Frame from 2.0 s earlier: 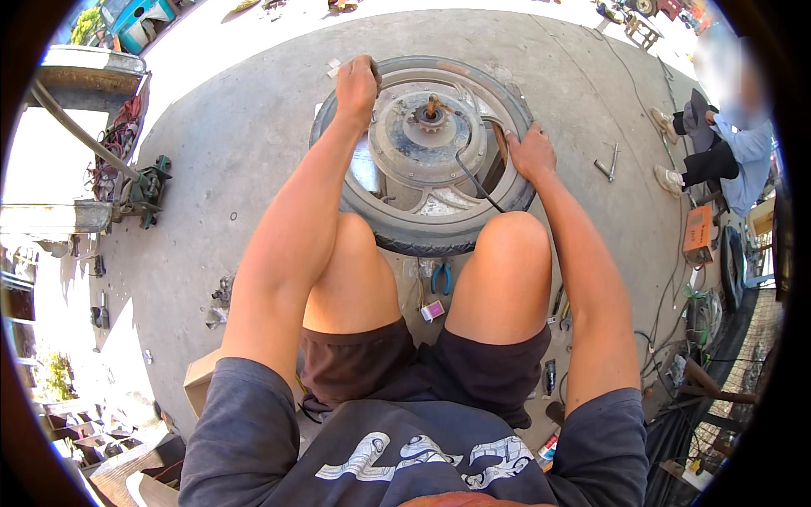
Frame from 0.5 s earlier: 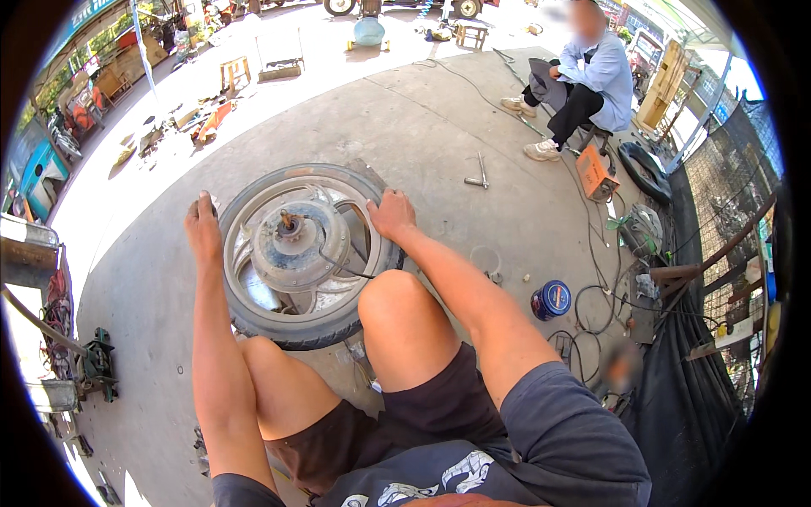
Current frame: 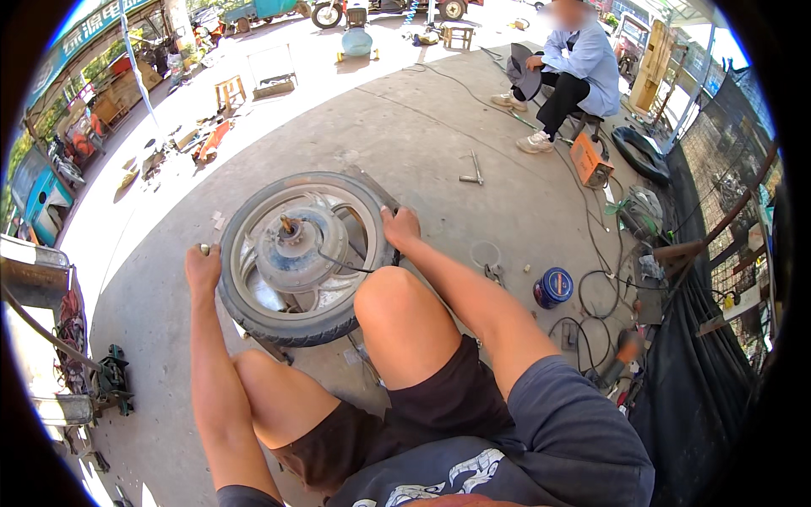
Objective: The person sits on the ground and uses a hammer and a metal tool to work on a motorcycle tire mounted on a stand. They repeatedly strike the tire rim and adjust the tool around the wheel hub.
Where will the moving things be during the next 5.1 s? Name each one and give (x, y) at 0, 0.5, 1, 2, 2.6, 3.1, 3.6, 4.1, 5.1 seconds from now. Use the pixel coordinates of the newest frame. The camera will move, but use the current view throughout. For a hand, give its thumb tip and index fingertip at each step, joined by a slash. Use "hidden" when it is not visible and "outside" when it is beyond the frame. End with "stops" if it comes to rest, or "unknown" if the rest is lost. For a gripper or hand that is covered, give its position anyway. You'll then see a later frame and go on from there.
small metal wrench tool: (205, 250) (206, 267) (226, 263) (199, 280) (182, 288) (182, 288) (200, 277) (199, 273) (215, 262)
left hand: (216, 242)/(209, 253) (221, 264)/(211, 275) (240, 259)/(231, 271) (206, 279)/(198, 286) (187, 301)/(186, 298) (188, 299)/(185, 297) (204, 288)/(202, 285) (207, 285)/(203, 282) (219, 274)/(214, 274)
right hand: (382, 209)/(396, 213) (477, 329)/(478, 331) (511, 378)/(519, 372) (523, 426)/(529, 420) unknown

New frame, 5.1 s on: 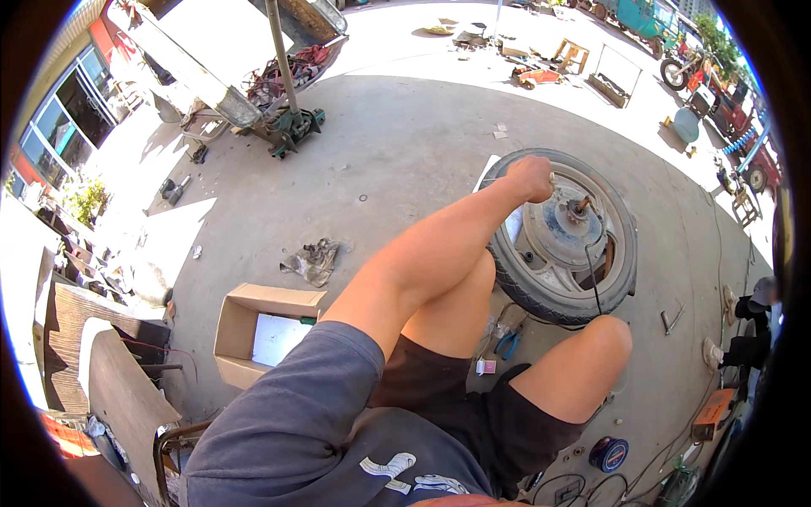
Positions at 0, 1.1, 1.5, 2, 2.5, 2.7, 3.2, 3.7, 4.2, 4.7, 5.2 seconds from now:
ball-peen hammer with steel pipe handle: hidden hidden hidden (581, 390) (626, 203) (599, 202) (591, 199) (582, 202) (594, 217) (601, 224) (602, 224)
small metal wrench tool: (551, 179) (543, 172) (515, 172) (511, 173) (515, 174) (518, 170) (514, 172) (514, 170) (525, 179) (534, 183) (535, 182)
left hand: (548, 188)/(539, 182) (544, 176)/(536, 172) (521, 175)/(510, 172) (518, 177)/(504, 171) (521, 180)/(507, 172) (523, 177)/(508, 169) (519, 179)/(506, 171) (519, 177)/(506, 168) (531, 186)/(518, 177) (536, 190)/(525, 179) (537, 189)/(525, 179)

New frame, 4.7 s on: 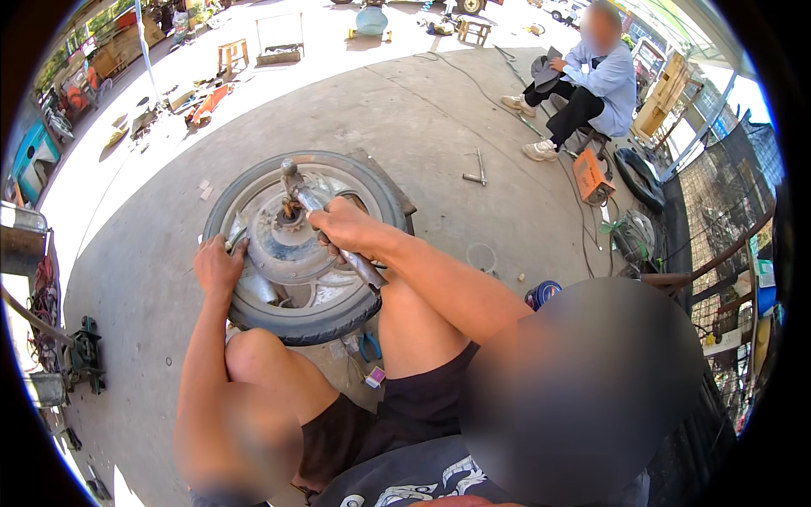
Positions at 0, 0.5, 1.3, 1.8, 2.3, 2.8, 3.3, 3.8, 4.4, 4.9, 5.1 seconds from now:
ball-peen hammer with steel pipe handle: (324, 219) (326, 217) (326, 220) (328, 219) (327, 218) (326, 218) (326, 220) (326, 217) (329, 221) (295, 219) (271, 227)
small metal wrench tool: (236, 238) (236, 237) (234, 241) (235, 240) (234, 240) (234, 240) (234, 242) (236, 238) (236, 242) (218, 247) (215, 248)
left hand: (243, 243)/(225, 245) (243, 243)/(225, 245) (243, 243)/(225, 248) (244, 243)/(227, 247) (244, 243)/(226, 246) (243, 244)/(226, 247) (244, 245)/(226, 250) (244, 243)/(226, 247) (244, 246)/(226, 251) (227, 248)/(211, 255) (224, 251)/(208, 258)
right hand: (309, 217)/(321, 234) (308, 219)/(322, 234) (310, 225)/(324, 237) (310, 223)/(325, 236) (310, 225)/(327, 238) (308, 225)/(326, 237) (308, 229)/(326, 239) (308, 226)/(326, 235) (308, 228)/(327, 239) (281, 226)/(295, 236) (261, 238)/(279, 251)

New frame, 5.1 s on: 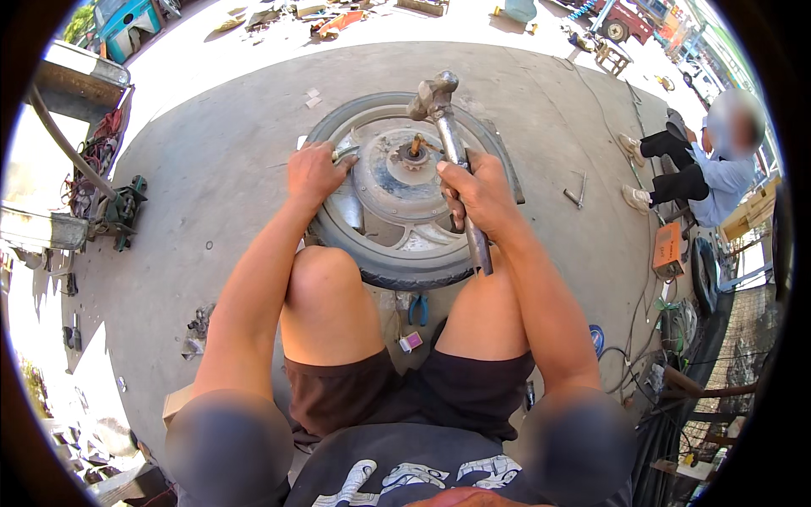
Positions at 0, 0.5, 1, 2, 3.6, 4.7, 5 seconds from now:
ball-peen hammer with steel pipe handle: (455, 158) (414, 170) (423, 182) (453, 176) (467, 192) stops
small metal wrench tool: (343, 152) (335, 151) (336, 158) (350, 151) (361, 153) stops
left hand: (353, 159)/(330, 159) (344, 157)/(321, 156) (346, 163)/(323, 163) (362, 157)/(338, 154) (371, 161)/(345, 159) stops
right hand: (440, 164)/(451, 185) (404, 175)/(416, 197) (412, 179)/(426, 203) (441, 174)/(454, 201) (452, 187)/(464, 216) stops

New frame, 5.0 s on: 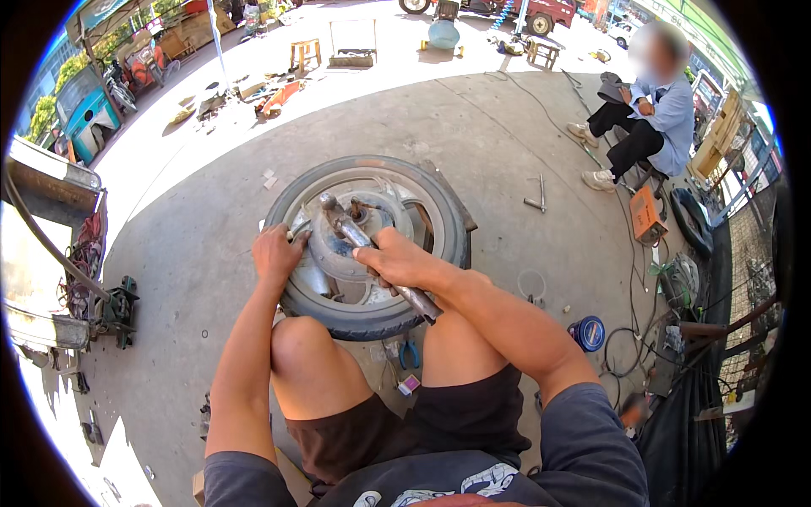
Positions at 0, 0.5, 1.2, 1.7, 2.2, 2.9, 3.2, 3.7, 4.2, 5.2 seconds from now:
ball-peen hammer with steel pipe handle: (367, 250) (367, 250) (356, 241) (393, 210) (405, 207) (424, 203) (429, 203) stops
small metal wrench tool: (297, 229) (296, 231) hidden hidden hidden (277, 228) (266, 229) stops
left hand: (307, 235)/(287, 239) (305, 236)/(286, 240) (301, 237)/(282, 240) (296, 240)/(278, 242) (301, 238)/(282, 241) (287, 230)/(271, 228) (282, 232)/(259, 236) (289, 233)/(267, 242) stops
right hand: (357, 252)/(374, 270) (355, 256)/(375, 272) (344, 245)/(359, 256) (380, 208)/(386, 218) (393, 209)/(400, 220) (413, 206)/(416, 218) (417, 207)/(421, 219) (420, 210)/(425, 223) stops

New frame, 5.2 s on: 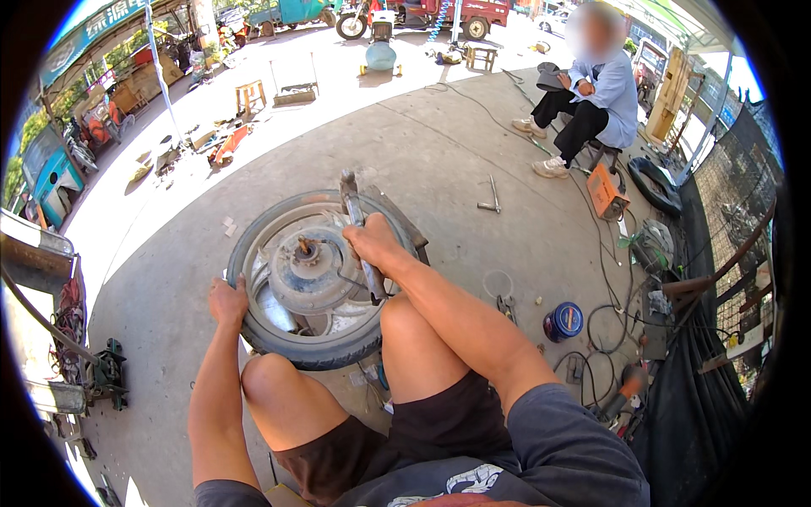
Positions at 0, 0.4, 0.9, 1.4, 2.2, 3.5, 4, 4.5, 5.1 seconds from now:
ball-peen hammer with steel pipe handle: (359, 228) (357, 225) (356, 225) (356, 229) (356, 228) (348, 231) (324, 244) (318, 237) (310, 262)
right hand: (348, 233)/(353, 246) (344, 231)/(349, 244) (344, 231)/(349, 245) (343, 232)/(348, 245) (343, 232)/(348, 244) (334, 233)/(340, 243) (313, 237)/(321, 251) (306, 233)/(314, 250) (300, 250)/(311, 268)

